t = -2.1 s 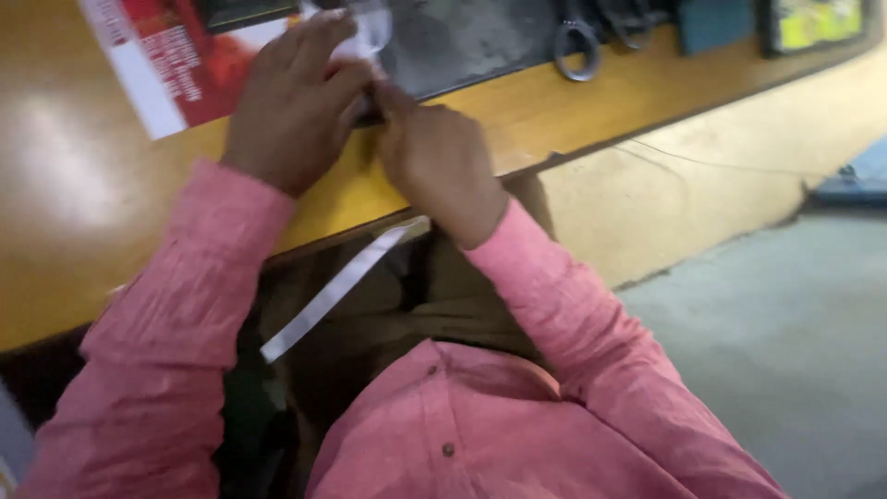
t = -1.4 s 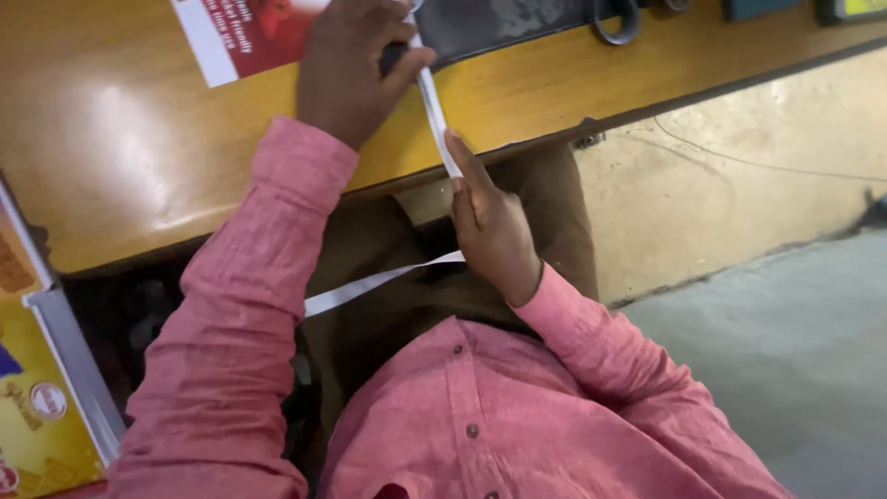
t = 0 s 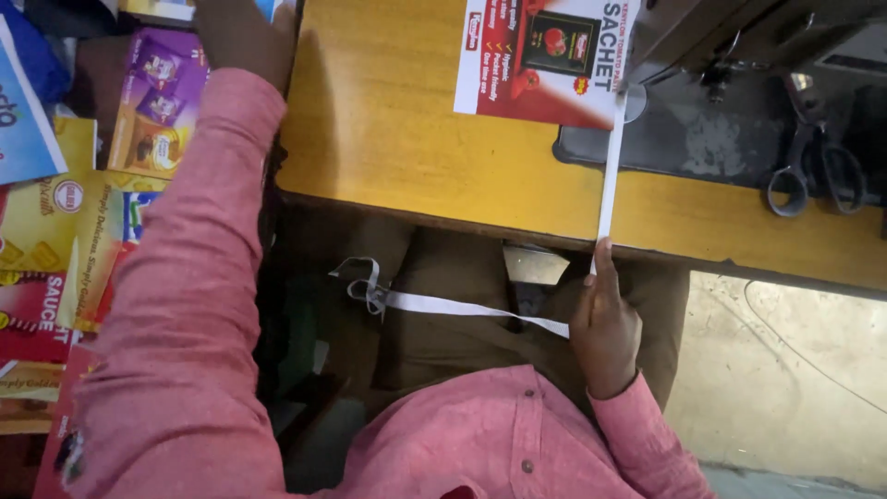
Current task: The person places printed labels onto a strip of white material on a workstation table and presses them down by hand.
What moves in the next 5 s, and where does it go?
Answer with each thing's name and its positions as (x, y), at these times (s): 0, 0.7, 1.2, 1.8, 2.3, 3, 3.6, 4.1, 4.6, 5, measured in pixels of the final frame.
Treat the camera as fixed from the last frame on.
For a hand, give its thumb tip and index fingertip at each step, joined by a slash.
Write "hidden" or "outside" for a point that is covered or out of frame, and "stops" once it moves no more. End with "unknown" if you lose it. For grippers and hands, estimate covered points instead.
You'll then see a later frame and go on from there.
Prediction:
blue and yellow Zesta label: hidden hidden (486, 217) (512, 226) (508, 215) (508, 213) (508, 200) (512, 172) (515, 164) (518, 160)
long white strip: (604, 229) (600, 233) (601, 264) (606, 277) (601, 271) (599, 247) (603, 238) (604, 225) (597, 262) (598, 249)
left hand: (293, 5)/outside outside/(245, 0) (568, 274)/(556, 258) (587, 231)/(593, 205) (593, 214)/(600, 193) (605, 225)/(609, 191) (606, 217)/(609, 176) (607, 188)/(613, 149) (612, 189)/(611, 159) (608, 206)/(607, 177)
right hand: (592, 285)/(606, 247) (586, 284)/(596, 241) (603, 288)/(608, 247) (613, 290)/(615, 249) (603, 293)/(611, 251) (589, 294)/(602, 258) (593, 280)/(607, 244) (599, 254)/(612, 217) (591, 287)/(607, 247) (587, 299)/(600, 257)

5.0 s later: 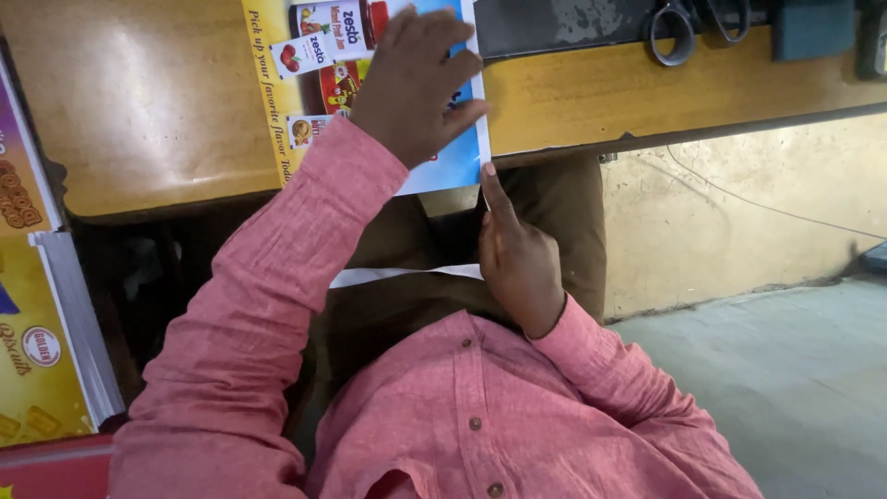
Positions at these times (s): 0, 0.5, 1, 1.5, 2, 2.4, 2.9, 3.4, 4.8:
blue and yellow Zesta label: (366, 83) (364, 72) (358, 32) (347, 1) outside outside outside outside outside
purple and orange Kadogo label: (14, 166) (14, 166) (14, 166) (14, 166) (14, 166) (14, 166) (14, 166) (14, 166) outside
long white strip: (486, 164) (486, 180) (482, 160) (478, 122) (474, 72) (479, 77) (483, 139) (484, 130) (484, 159)
left hand: (485, 108)/(472, 73) (485, 144)/(475, 94) (467, 132)/(473, 116) (459, 92)/(472, 83) (445, 34)/(455, 27) (448, 31)/(463, 16) (483, 56)/(458, 52) (490, 144)/(486, 125) (13, 136)/(0, 110)
right hand: (492, 221)/(490, 173) (494, 217)/(487, 167) (490, 193)/(484, 143) (489, 146)/(479, 94) (481, 87)/(471, 43) (484, 91)/(475, 30) (489, 200)/(492, 147) (484, 212)/(486, 161) (486, 219)/(489, 167)

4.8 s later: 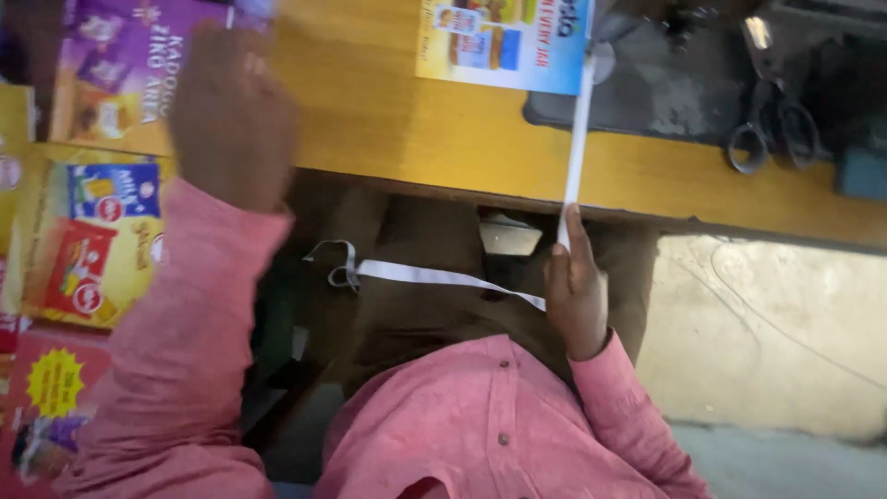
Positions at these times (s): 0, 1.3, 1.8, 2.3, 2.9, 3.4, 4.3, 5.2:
purple and orange Kadogo label: (146, 76) (493, 180) (490, 177) (492, 162) (492, 134) (497, 115) (500, 112) (503, 93)
long white strip: (571, 201) (576, 223) (574, 207) (579, 192) (581, 170) (582, 188) (571, 219) (573, 207)
left hand: (256, 84)/(260, 64) (566, 184)/(581, 148) (581, 195)/(578, 152) (581, 185)/(581, 139) (581, 155)/(582, 109) (584, 142)/(584, 107) (579, 173)/(584, 130) (572, 184)/(573, 153)
right hand: (560, 250)/(572, 210) (570, 252)/(581, 213) (564, 254)/(576, 214) (568, 240)/(580, 202) (574, 209)/(583, 172) (577, 212)/(586, 177) (569, 251)/(577, 206) (575, 245)/(579, 197)

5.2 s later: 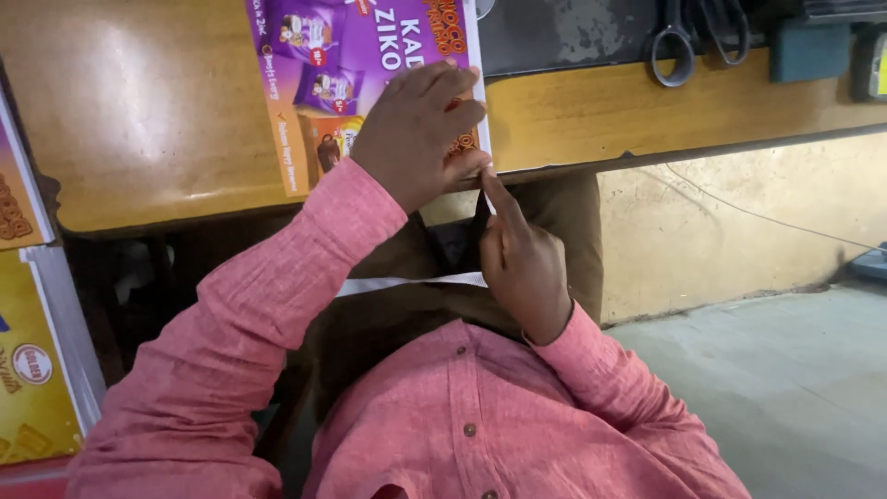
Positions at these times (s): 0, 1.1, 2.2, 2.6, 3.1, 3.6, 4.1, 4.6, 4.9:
purple and orange Kadogo label: (367, 72) (394, 42) stops
long white strip: (489, 187) (505, 174) (497, 172) stops
left hand: (483, 157)/(475, 121) (482, 111)/(482, 108) (480, 112)/(485, 107) (478, 112)/(486, 104) stops
right hand: (502, 227)/(491, 175) (508, 212)/(508, 164) (491, 215)/(510, 167) stops

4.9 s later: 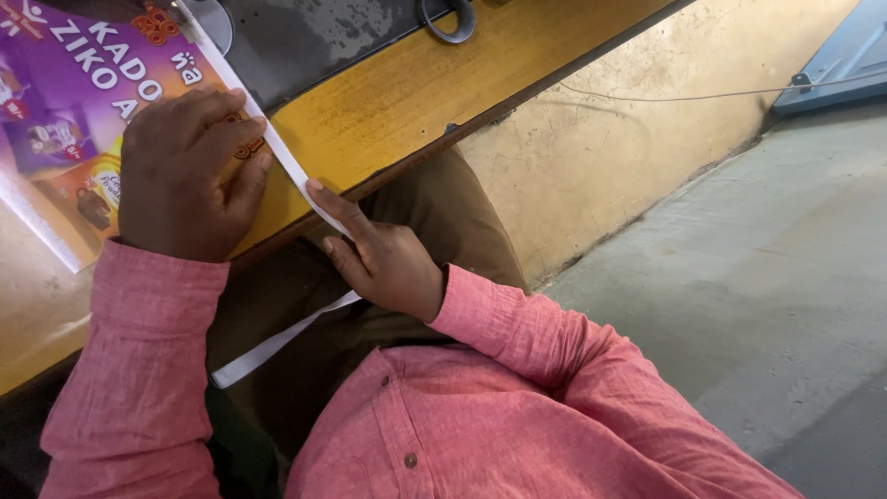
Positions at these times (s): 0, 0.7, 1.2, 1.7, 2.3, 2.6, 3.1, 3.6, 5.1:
purple and orange Kadogo label: (105, 119) (104, 117) (96, 120) (99, 143) (84, 131) (76, 119) (53, 97) (27, 82) (20, 77)
long white strip: (310, 198) (304, 183) (305, 185) (312, 200) (302, 203) (299, 194) (271, 162) (243, 122) (309, 210)
left hand: (261, 148)/(261, 130) (252, 144)/(274, 116) (259, 140)/(270, 136) (242, 158)/(263, 154) (261, 182)/(282, 165) (254, 171)/(272, 152) (230, 135)/(248, 126) (186, 80)/(204, 76) (261, 274)/(236, 240)
right hand: (331, 243)/(318, 187) (350, 243)/(316, 192) (339, 247)/(320, 193) (347, 246)/(320, 196) (351, 253)/(313, 215) (348, 244)/(310, 203) (319, 210)/(282, 170) (285, 163)/(251, 121) (347, 266)/(302, 230)

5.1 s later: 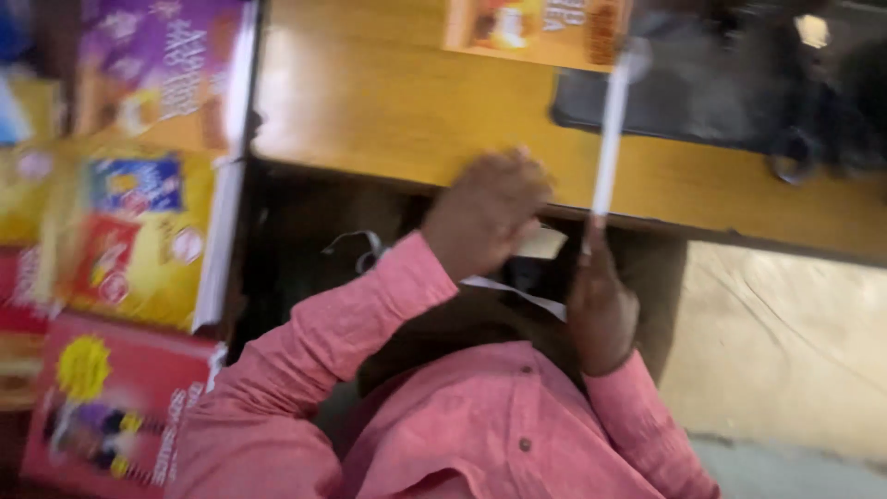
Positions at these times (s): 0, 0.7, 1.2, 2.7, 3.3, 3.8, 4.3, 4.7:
yellow biscuits label: (127, 238) (127, 238) (110, 246) (538, 158) (530, 169) (530, 150) (531, 159) (531, 163)
long white strip: (601, 208) (599, 212) (596, 216) (607, 239) (597, 243) (596, 237) (596, 242) (597, 226)
left hand: (534, 222)/(543, 191) (236, 247)/(181, 234) (191, 236)/(177, 226) (527, 235)/(563, 189) (547, 260)/(574, 213) (583, 230)/(586, 181) (586, 199)/(588, 185) (588, 179)/(622, 147)
right hand: (585, 263)/(585, 216) (586, 266)/(596, 227) (582, 268)/(594, 228) (600, 273)/(610, 229) (599, 262)/(606, 219) (587, 269)/(605, 224) (588, 271)/(607, 228) (582, 276)/(603, 232)

